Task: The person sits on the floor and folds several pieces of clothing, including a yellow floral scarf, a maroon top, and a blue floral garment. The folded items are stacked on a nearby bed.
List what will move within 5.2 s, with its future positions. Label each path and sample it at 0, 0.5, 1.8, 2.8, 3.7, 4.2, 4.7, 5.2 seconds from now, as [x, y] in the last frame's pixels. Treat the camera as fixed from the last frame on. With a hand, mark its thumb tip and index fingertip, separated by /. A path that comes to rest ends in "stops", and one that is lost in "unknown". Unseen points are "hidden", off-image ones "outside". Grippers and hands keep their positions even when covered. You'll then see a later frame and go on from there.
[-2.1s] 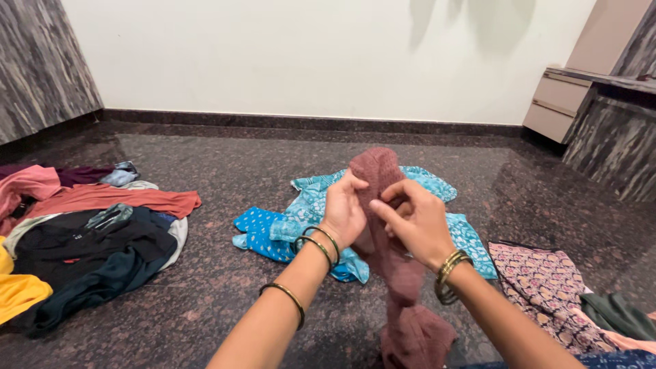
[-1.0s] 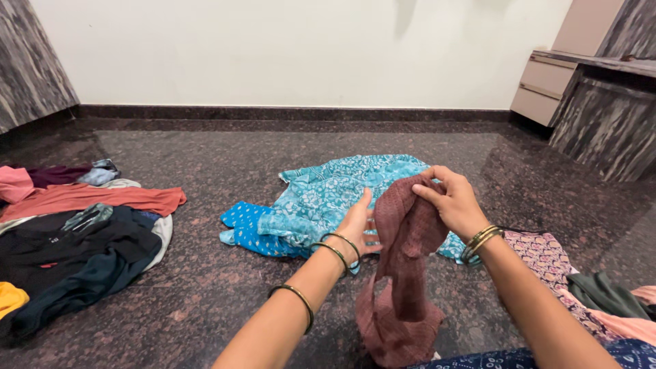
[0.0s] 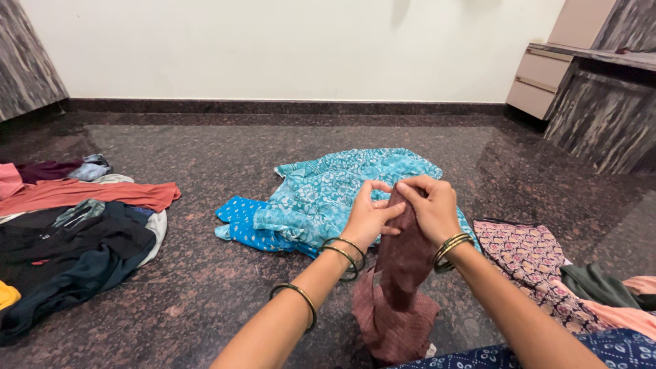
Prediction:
maroon blouse: [400, 272] [402, 224] [370, 272] [434, 271] [416, 272] [386, 265] [414, 242] [414, 245]
left hand: [399, 205]/[392, 193] [327, 198]/[327, 180] [324, 209]/[322, 192] [356, 225]/[369, 212] [366, 218]/[365, 225] [390, 214]/[395, 225] [387, 212]/[375, 225] [402, 203]/[393, 203]
right hand: [402, 186]/[402, 182] [489, 143]/[486, 145] [386, 225]/[386, 233] [423, 202]/[411, 200] [441, 211]/[443, 215] [432, 182]/[424, 177] [491, 163]/[482, 155] [425, 225]/[420, 196]

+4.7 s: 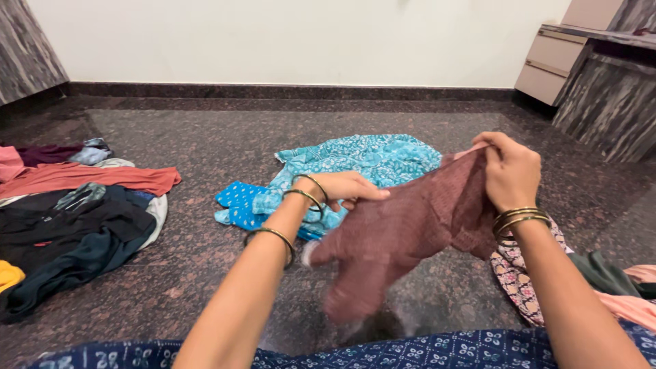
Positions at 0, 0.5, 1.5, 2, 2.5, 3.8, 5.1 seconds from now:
maroon blouse: [410, 225] [410, 229] [411, 244] [388, 249] [367, 240] [369, 256] [372, 242]
left hand: [383, 196]/[371, 208] [399, 187]/[390, 187] [364, 181]/[359, 188] [393, 178]/[393, 174] [362, 177]/[360, 171] [320, 153]/[322, 152] [383, 184]/[387, 180]
right hand: [489, 146]/[480, 138] [421, 209]/[418, 180] [429, 232]/[418, 224] [378, 208]/[369, 205] [374, 186]/[373, 170] [417, 199]/[407, 193] [399, 167]/[394, 162]

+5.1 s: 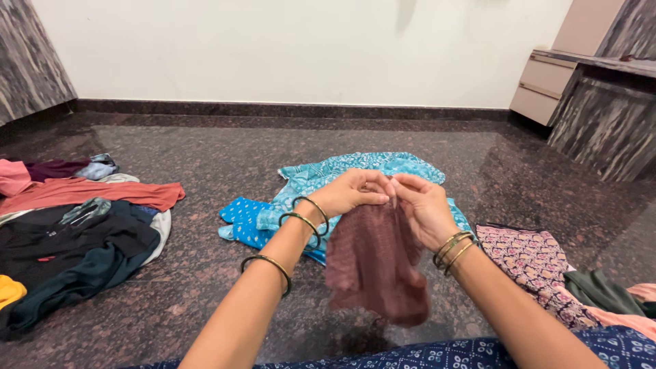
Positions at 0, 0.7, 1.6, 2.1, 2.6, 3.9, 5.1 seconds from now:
maroon blouse: [374, 258] [370, 252] [407, 227] [411, 219] [374, 220] [211, 313] [221, 301]
left hand: [385, 200]/[389, 196] [380, 186]/[368, 174] [365, 234]/[354, 224] [360, 193]/[343, 189] [324, 175]/[315, 160] [200, 366]/[197, 364] [203, 310]/[198, 299]
right hand: [400, 183]/[396, 179] [393, 184]/[388, 175] [439, 169]/[442, 155] [447, 166]/[452, 158] [415, 175]/[415, 166] [273, 339]/[262, 329] [256, 356]/[266, 321]

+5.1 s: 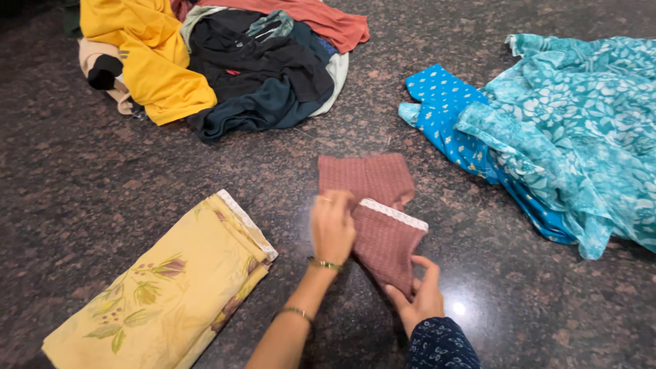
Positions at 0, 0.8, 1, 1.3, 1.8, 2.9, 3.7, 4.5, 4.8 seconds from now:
maroon blouse: [377, 220] [358, 265] [356, 262] [352, 240] [338, 251] [164, 253] [210, 275] hidden hidden
yellow floral scarf: [164, 295] [164, 295] [170, 287] [175, 286] [188, 267] [139, 279] [171, 259] [166, 253] [186, 258]
left hand: [354, 217]/[352, 203] [300, 280]/[280, 252] [213, 321]/[180, 279] [218, 296]/[203, 269] [229, 264]/[213, 245] [49, 257]/[57, 189] [188, 319]/[184, 270] [175, 308]/[165, 269] [130, 306]/[84, 334]
right hand: [390, 291]/[414, 261] [365, 262]/[377, 227] [367, 258]/[389, 247] [358, 256]/[375, 240] [352, 262]/[349, 252] [180, 267]/[200, 238] [224, 183]/[213, 176] [213, 218]/[237, 193] [226, 246]/[264, 230]

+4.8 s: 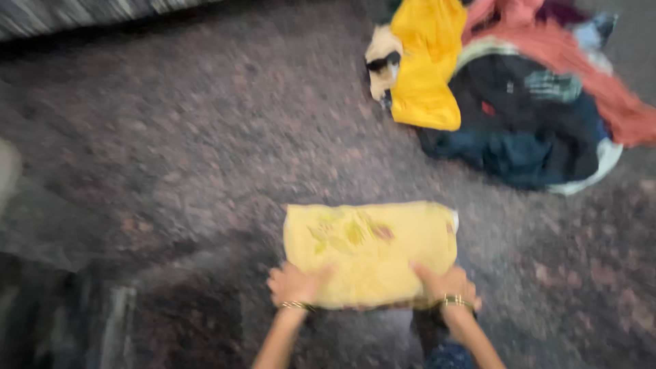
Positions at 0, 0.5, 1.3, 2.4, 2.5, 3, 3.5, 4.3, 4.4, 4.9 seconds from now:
yellow floral scarf: [369, 253] [379, 79] hidden hidden hidden hidden hidden hidden hidden hidden
left hand: [330, 270]/[290, 265] [269, 230]/[251, 222] unknown
right hand: [410, 268]/[445, 274] [384, 136]/[368, 148] unknown

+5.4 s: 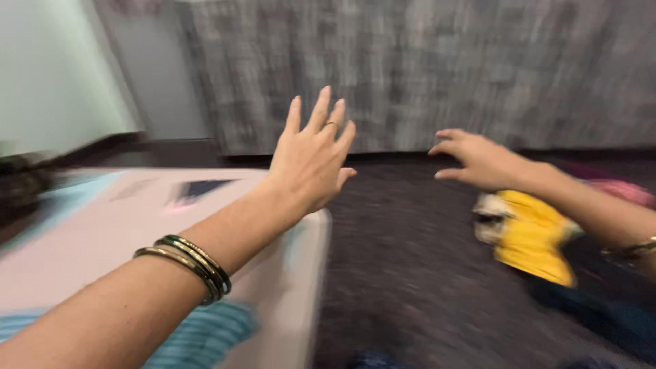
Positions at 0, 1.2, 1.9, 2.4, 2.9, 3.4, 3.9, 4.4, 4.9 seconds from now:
left hand: [354, 176]/[351, 123] outside unknown

